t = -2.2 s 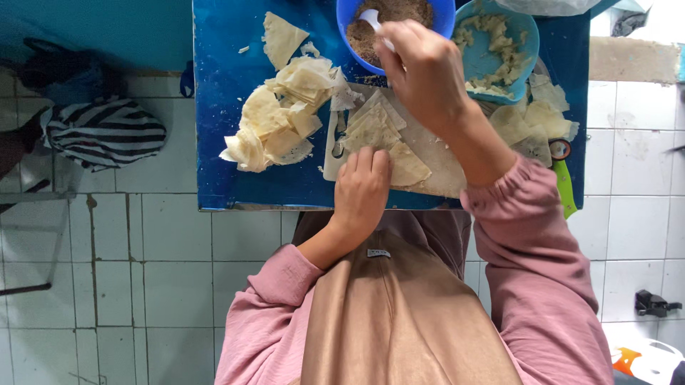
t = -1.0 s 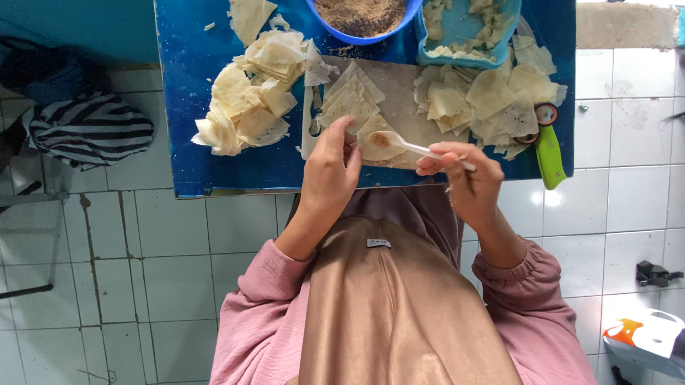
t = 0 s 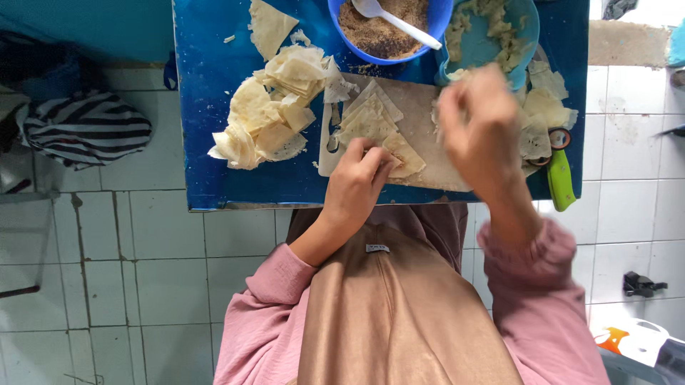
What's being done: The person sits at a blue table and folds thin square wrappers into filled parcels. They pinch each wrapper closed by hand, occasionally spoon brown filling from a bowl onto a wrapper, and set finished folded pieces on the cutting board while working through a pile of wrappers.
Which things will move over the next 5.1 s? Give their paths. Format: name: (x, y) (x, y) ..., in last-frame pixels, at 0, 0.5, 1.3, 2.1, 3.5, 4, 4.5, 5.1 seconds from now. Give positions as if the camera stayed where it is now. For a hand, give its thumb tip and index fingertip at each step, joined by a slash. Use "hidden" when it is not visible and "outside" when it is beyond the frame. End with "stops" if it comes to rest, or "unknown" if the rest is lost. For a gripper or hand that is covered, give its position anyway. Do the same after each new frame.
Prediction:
thin pastry wrapper: (402, 158) (395, 155) (400, 155) (402, 172) (404, 156) (407, 111) hidden hidden
thin pastry wrapper: (366, 121) (366, 121) (366, 121) (366, 121) (366, 121) (366, 121) (366, 121) (388, 154)
left hand: (391, 165)/(386, 159) (390, 160)/(384, 146) (396, 165)/(398, 153) (402, 171)/(392, 166) (398, 157)/(409, 136) (365, 123)/(362, 98) (352, 100)/(351, 94) (366, 109)/(357, 108)
right hand: (445, 100)/(453, 99) (415, 150)/(416, 136) (410, 162)/(419, 157) (414, 172)/(420, 168) (413, 166)/(416, 154) (425, 117)/(429, 106) (441, 100)/(433, 83) (435, 174)/(424, 159)

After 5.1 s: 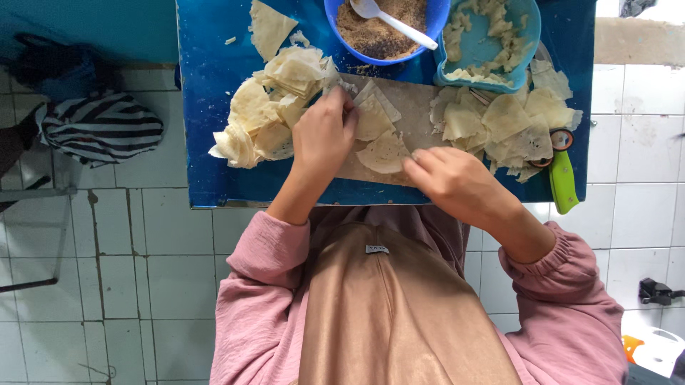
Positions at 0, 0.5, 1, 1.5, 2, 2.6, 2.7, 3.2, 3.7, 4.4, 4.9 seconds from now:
white plastic spoon: (394, 22) (391, 10) (384, 16) (409, 27) (427, 165) (419, 163) (423, 108) (393, 28) stops
left hand: (356, 108)/(347, 107) (374, 148)/(363, 146) (360, 149)/(357, 140) (366, 166)/(364, 151) (366, 174)/(359, 143) (371, 181)/(364, 150) (372, 178)/(368, 152) (369, 157)/(364, 149) (369, 157)/(366, 140) (371, 165)/(370, 153) (366, 161)/(365, 152)
right hand: (424, 174)/(412, 158) (405, 14)/(410, 8) outside/(382, 5) (444, 26)/(427, 31) (460, 174)/(452, 170) (445, 200)/(438, 193) (443, 155)/(440, 147) (393, 159)/(404, 155) (388, 156)/(389, 147) (388, 164)/(390, 158) (389, 165)/(386, 157)

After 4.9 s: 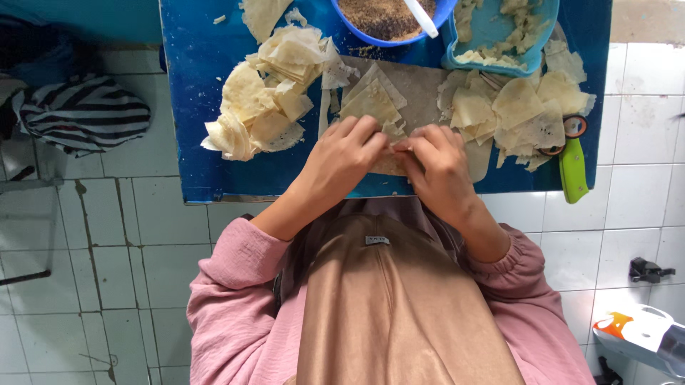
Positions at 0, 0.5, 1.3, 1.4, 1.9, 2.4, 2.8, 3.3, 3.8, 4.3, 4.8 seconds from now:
white plastic spoon: (418, 14) (418, 14) (418, 14) (418, 14) (418, 14) (418, 14) (418, 14) (407, 2) outside outside (442, 135)
thin pastry wrapper: (393, 143) (391, 139) (390, 140) (389, 140) (429, 73) hidden hidden hidden hidden hidden hidden
thin pastry wrapper: (370, 103) (370, 103) (370, 103) (370, 103) (370, 103) (370, 103) (387, 129) (395, 142) stops
left hand: (378, 153)/(377, 143) (382, 158)/(381, 149) (382, 169)/(381, 133) (378, 168)/(381, 140) (338, 125)/(330, 89) (335, 87)/(333, 82) (355, 97)/(353, 94) (390, 152)/(380, 146) (372, 147)/(371, 133) (373, 154)/(371, 137) (376, 161)/(370, 138)
right hand: (402, 157)/(399, 148) (400, 156)/(401, 147) (396, 154)/(398, 145) (399, 159)/(392, 150) (443, 86)/(452, 76) (421, 114)/(411, 104) (420, 167)/(413, 153) (424, 28)/(440, 5) outside outside (496, 147)/(476, 136)

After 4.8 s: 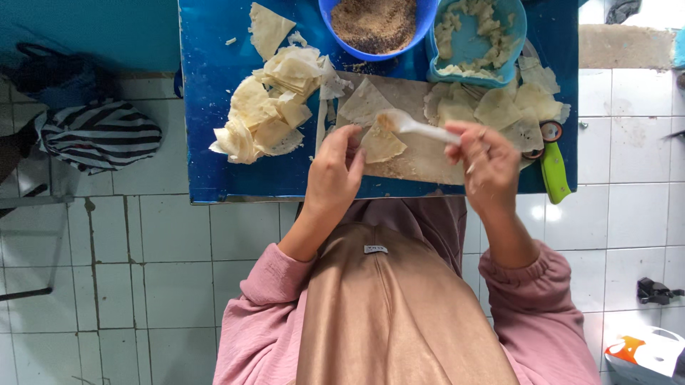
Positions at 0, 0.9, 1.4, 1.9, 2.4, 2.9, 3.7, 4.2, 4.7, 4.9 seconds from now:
white plastic spoon: (424, 129) (420, 12) (387, 22) stops
thin pastry wrapper: (381, 144) (387, 144) (377, 134) (379, 129) (380, 132) (379, 129) (377, 127) (382, 127) (381, 141) (385, 146)
left hand: (362, 151)/(356, 129) (376, 150)/(371, 135) (367, 132)/(363, 128) (370, 133)/(373, 120) (372, 140)/(372, 132) (368, 138)/(370, 124) (370, 132)/(369, 122) (371, 124)/(371, 118) (371, 155)/(376, 129) (375, 150)/(375, 118)
right hand: (469, 133)/(452, 126) (447, 5)/(431, 22) (390, 131)/(397, 127) (384, 130)/(384, 123) (387, 135)/(392, 131) (387, 137)/(388, 125) (388, 133)/(385, 122) (390, 129)/(387, 121) (393, 137)/(395, 128) (393, 143)/(391, 134)

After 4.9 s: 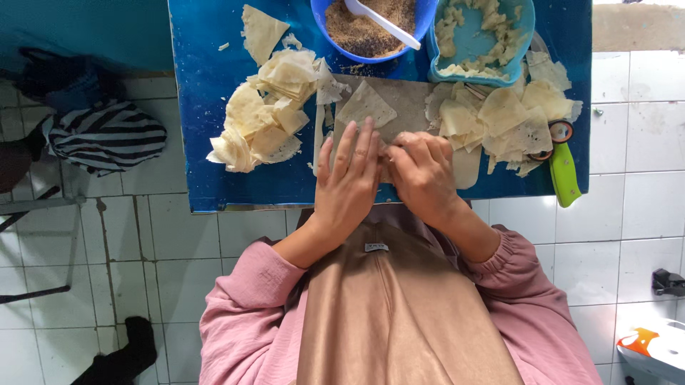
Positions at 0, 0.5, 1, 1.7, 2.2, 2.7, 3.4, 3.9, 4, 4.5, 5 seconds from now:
thin pastry wrapper: (384, 155) (380, 161) (372, 187) (374, 193) (381, 175) hidden hidden hidden hidden hidden hidden
translucent pastry wrapper: (366, 106) (366, 106) (366, 106) (366, 106) (366, 106) (366, 106) (366, 106) (366, 106) (366, 106) (367, 141) (398, 175)
stack of pastry wrappers: (247, 109) (247, 109) (247, 109) (247, 109) (247, 109) (247, 109) (287, 117) (304, 153) (301, 155) (326, 161) (353, 174)
left hand: (372, 164)/(372, 132) (354, 165)/(346, 131) (354, 193)/(332, 164) (358, 203)/(351, 178) (337, 190)/(329, 173) (252, 158)/(238, 143) (276, 176)/(252, 160) (276, 219)/(270, 166) (262, 208)/(269, 162) (308, 200)/(315, 163) (323, 195)/(346, 168)
right hand: (390, 158)/(388, 148) (391, 171)/(390, 160) (379, 190)/(384, 184) (383, 199)/(380, 184) (390, 178)/(391, 171) outside (281, 143)/(271, 132) (310, 209)/(311, 187) (329, 211)/(324, 199) (376, 174)/(381, 168) (385, 220)/(382, 214)

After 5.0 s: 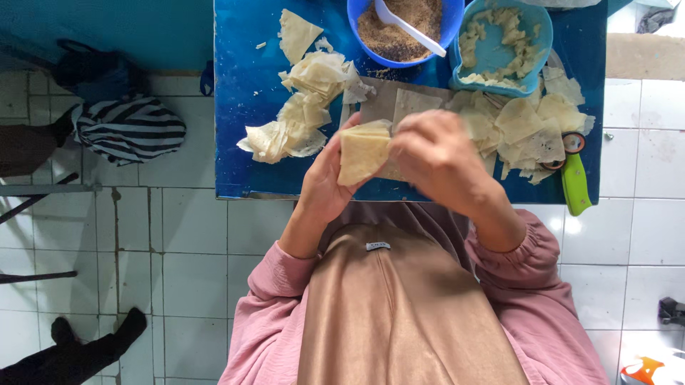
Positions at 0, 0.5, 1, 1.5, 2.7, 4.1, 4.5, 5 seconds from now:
stack of pastry wrappers: (363, 153) (372, 167) (335, 160) (363, 175) (383, 177) (376, 162) (368, 194) (384, 182)
thin pastry wrapper: hidden hidden hidden hidden hidden hidden (381, 156) (402, 154)
left hand: (335, 136)/(360, 115) (367, 160)/(375, 127) (322, 157)/(330, 128) (344, 164)/(365, 142) (376, 176)/(382, 164) (370, 158)/(376, 138) (369, 177)/(378, 174) (398, 167)/(396, 162)
right hand: (398, 160)/(396, 150) (388, 157)/(383, 155) (405, 136)/(399, 128) (387, 135)/(383, 115) (409, 169)/(397, 161) (413, 130)/(406, 131) (397, 172)/(395, 164) (411, 148)/(410, 144)

